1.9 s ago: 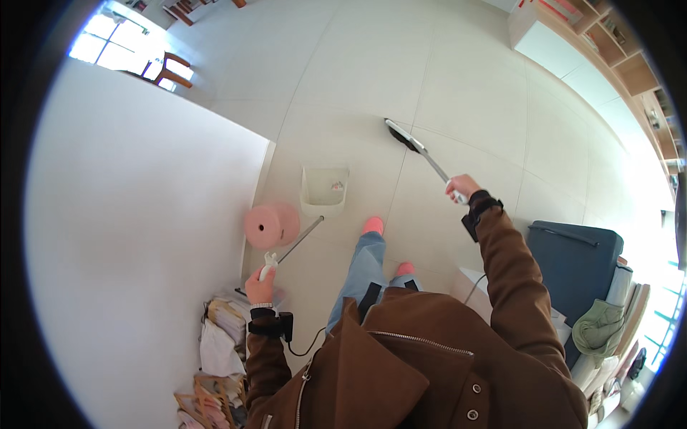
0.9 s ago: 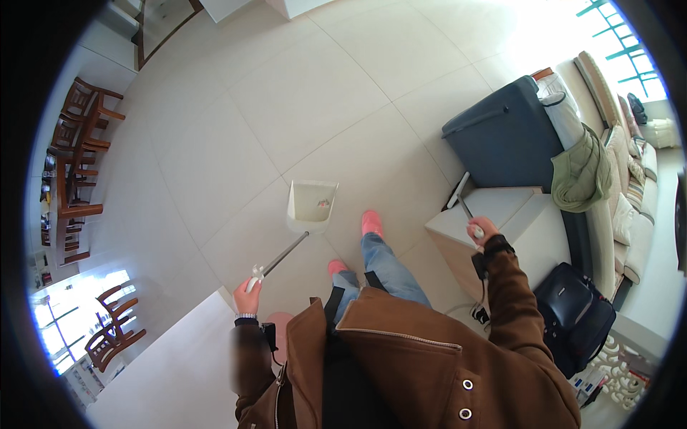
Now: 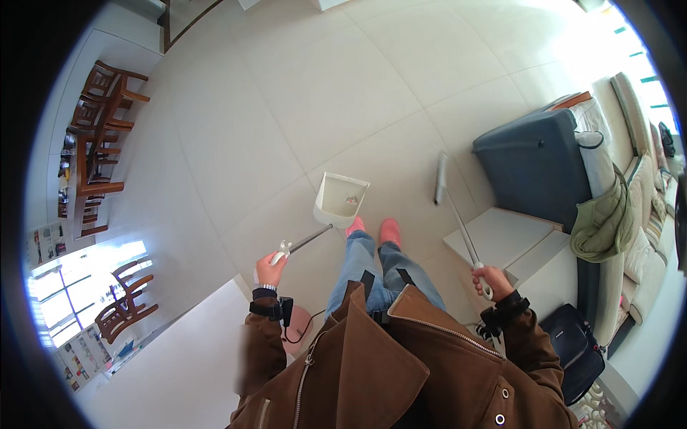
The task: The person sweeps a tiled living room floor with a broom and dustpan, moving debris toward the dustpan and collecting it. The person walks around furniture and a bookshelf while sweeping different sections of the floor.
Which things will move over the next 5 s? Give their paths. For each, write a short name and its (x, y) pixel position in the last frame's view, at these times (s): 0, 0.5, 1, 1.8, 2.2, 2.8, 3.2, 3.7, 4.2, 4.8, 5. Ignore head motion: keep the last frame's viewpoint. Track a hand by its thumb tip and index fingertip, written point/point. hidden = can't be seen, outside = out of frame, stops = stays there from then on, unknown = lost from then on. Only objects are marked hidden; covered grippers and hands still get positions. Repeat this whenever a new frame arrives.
white long-handled broom with dark bristles: (456, 217) (410, 201) (447, 148) (411, 65) (471, 35) (541, 22) (557, 15) (583, 26) (592, 19) (607, 28) (609, 23)
white long-handled dustpan: (338, 207) (321, 197) (311, 177) (363, 111) (383, 55) outside outside outside outside outside outside
left hand: (284, 256)/(279, 254) (266, 251)/(259, 246) (266, 235)/(258, 231) (306, 168)/(299, 170) (335, 81)/(326, 83) outside outside outside outside outside outside
right hand: (474, 271)/(476, 273) (407, 240)/(407, 240) (473, 198)/(471, 198) (453, 103)/(453, 105) (504, 69)/(499, 70) (553, 36)/(553, 38) (571, 28)/(568, 28) (592, 35)/(589, 35) (600, 29)/(598, 29) (612, 34)/(613, 35) (615, 30)/(615, 31)

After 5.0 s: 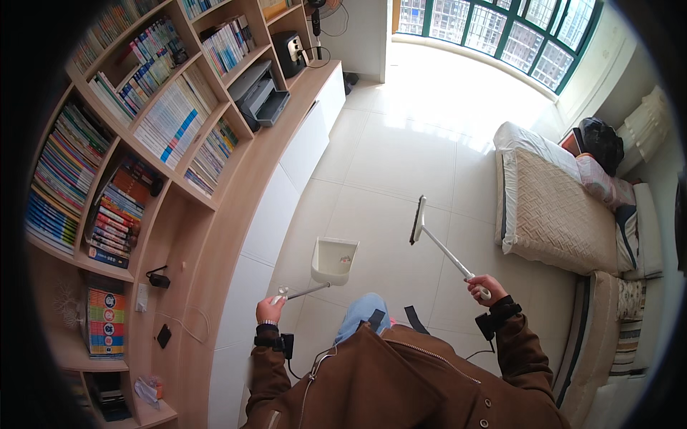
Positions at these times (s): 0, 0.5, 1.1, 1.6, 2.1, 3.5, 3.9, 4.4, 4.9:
white long-handled broom with dark bristles: (443, 249) (418, 137) (383, 76) (375, 65) (395, 57) (419, 64) (404, 49) (442, 55) (416, 38)
white long-handled dustpan: (333, 265) (345, 193) (349, 153) (358, 127) (366, 106) (360, 109) (358, 117) (367, 104) (367, 104)
left hand: (283, 298)/(276, 299) (309, 174)/(303, 177) (331, 118)/(323, 122) (341, 83)/(334, 86) (352, 63)/(346, 66) (338, 64)/(336, 66) (326, 70)/(322, 71) (378, 55)/(374, 54) (390, 43)/(388, 43)
right hand: (470, 281)/(471, 281) (448, 158)/(450, 163) (405, 81)/(408, 83) (391, 68)/(393, 68) (414, 61)/(414, 62) (420, 68)/(421, 69) (414, 55)/(413, 56) (450, 59)/(451, 60) (424, 41)/(424, 42)

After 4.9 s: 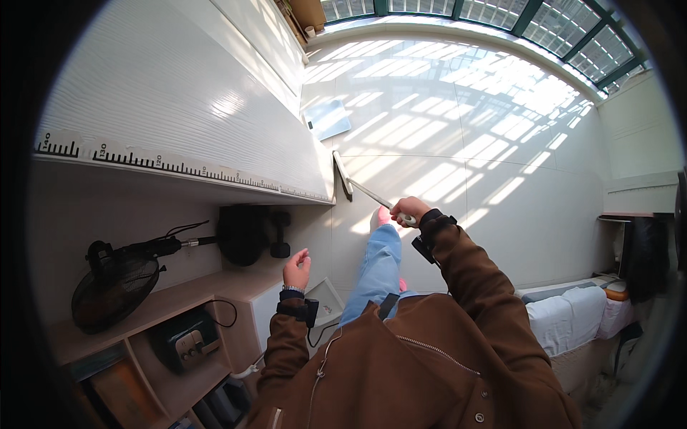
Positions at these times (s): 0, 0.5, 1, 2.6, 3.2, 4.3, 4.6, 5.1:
white long-handled broom with dark bristles: (370, 193) (437, 128) (377, 69) (420, 21) (349, 19) outside (403, 8) (444, 11)
left hand: (308, 258)/(306, 249) (321, 163)/(322, 158) (322, 129)/(322, 128) (310, 59)/(309, 61) (302, 49)/(300, 50) (329, 3)/(330, 5) outside/(340, 1) outside
right hand: (395, 209)/(395, 211) (469, 151)/(468, 155) (415, 79)/(415, 83) (448, 26)/(449, 29) (371, 25)/(371, 26) (378, 7)/(377, 7) (425, 16)/(423, 20) (445, 17)/(445, 22)

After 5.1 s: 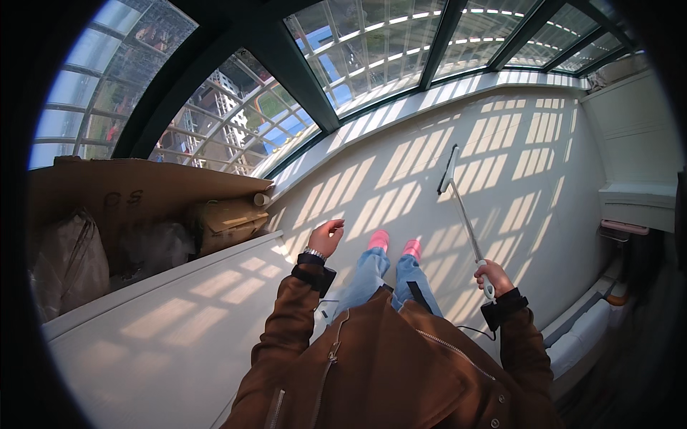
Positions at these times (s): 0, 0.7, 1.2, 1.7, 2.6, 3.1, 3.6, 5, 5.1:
white long-handled broom with dark bristles: (466, 218) (381, 180) (412, 160) (468, 185) (503, 214) (495, 333) (440, 266) (455, 244) (452, 224)
left hand: (341, 229)/(342, 221) (317, 250)/(316, 244) (336, 231)/(337, 223) (339, 232)/(340, 226) (400, 223)/(400, 216) (456, 233)/(459, 229) (410, 233)/(414, 228) (428, 227)/(431, 221) (415, 215)/(417, 208)
right hand: (479, 272)/(476, 265) (415, 212)/(418, 214) (441, 202)/(441, 203) (463, 235)/(463, 237) (508, 257)/(502, 254) (472, 353)/(471, 351) (422, 297)/(421, 298) (451, 273)/(451, 272) (455, 245)/(456, 246)

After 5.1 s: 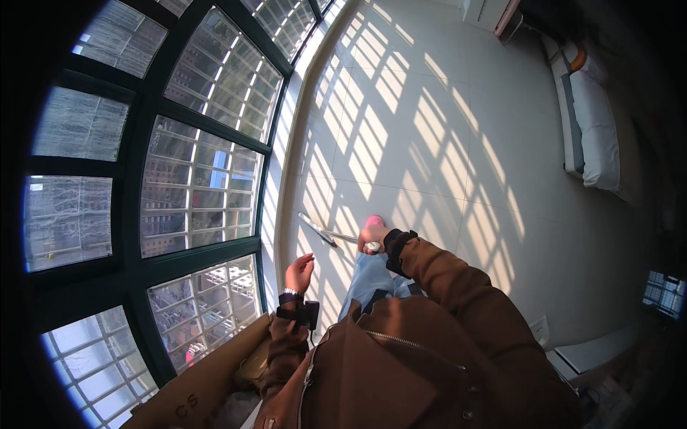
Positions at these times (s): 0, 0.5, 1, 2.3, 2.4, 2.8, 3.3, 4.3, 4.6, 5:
white long-handled broom with dark bristles: (338, 236) (422, 160) (478, 192) (468, 112) (495, 137) (490, 120) (341, 72) (411, 27) (350, 37) (365, 16)
left hand: (311, 262)/(311, 254) (303, 201)/(305, 195) (317, 185)/(320, 180) (349, 145)/(349, 142) (360, 132)/(361, 130) (347, 113)/(347, 111) (301, 101)/(302, 100) (333, 62)/(333, 63) (326, 72)/(325, 74) (327, 72)/(326, 75)
right hand: (360, 244)/(361, 244) (462, 201)/(458, 203) (479, 233)/(481, 235) (505, 146)/(500, 149) (524, 171)/(519, 173) (501, 156)/(501, 156) (376, 79)/(375, 84) (443, 40)/(442, 41) (380, 37)/(381, 38) (390, 16)/(390, 19)

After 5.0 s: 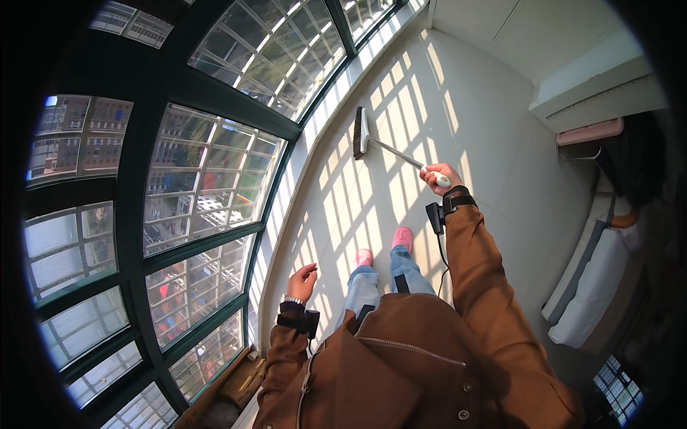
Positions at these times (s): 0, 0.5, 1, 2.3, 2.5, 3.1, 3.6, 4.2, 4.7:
white long-handled broom with dark bristles: (394, 151) (484, 191) (390, 112) (430, 23) (454, 25) (515, 55) (516, 72) (528, 105) (471, 55)
left hand: (314, 271)/(314, 264) (352, 219)/(354, 210) (320, 147)/(323, 141) (348, 71)/(349, 72) (364, 61)/(365, 62) (424, 38)/(425, 40) (422, 23)/(424, 26) (461, 37)/(463, 41) (446, 24)/(450, 28)
right hand: (428, 168)/(426, 172) (492, 234)/(492, 233) (415, 130)/(418, 131) (442, 41)/(445, 42) (472, 43)/(470, 45) (512, 77)/(512, 80) (511, 96)/(506, 96) (493, 97)/(489, 97) (465, 75)/(461, 75)

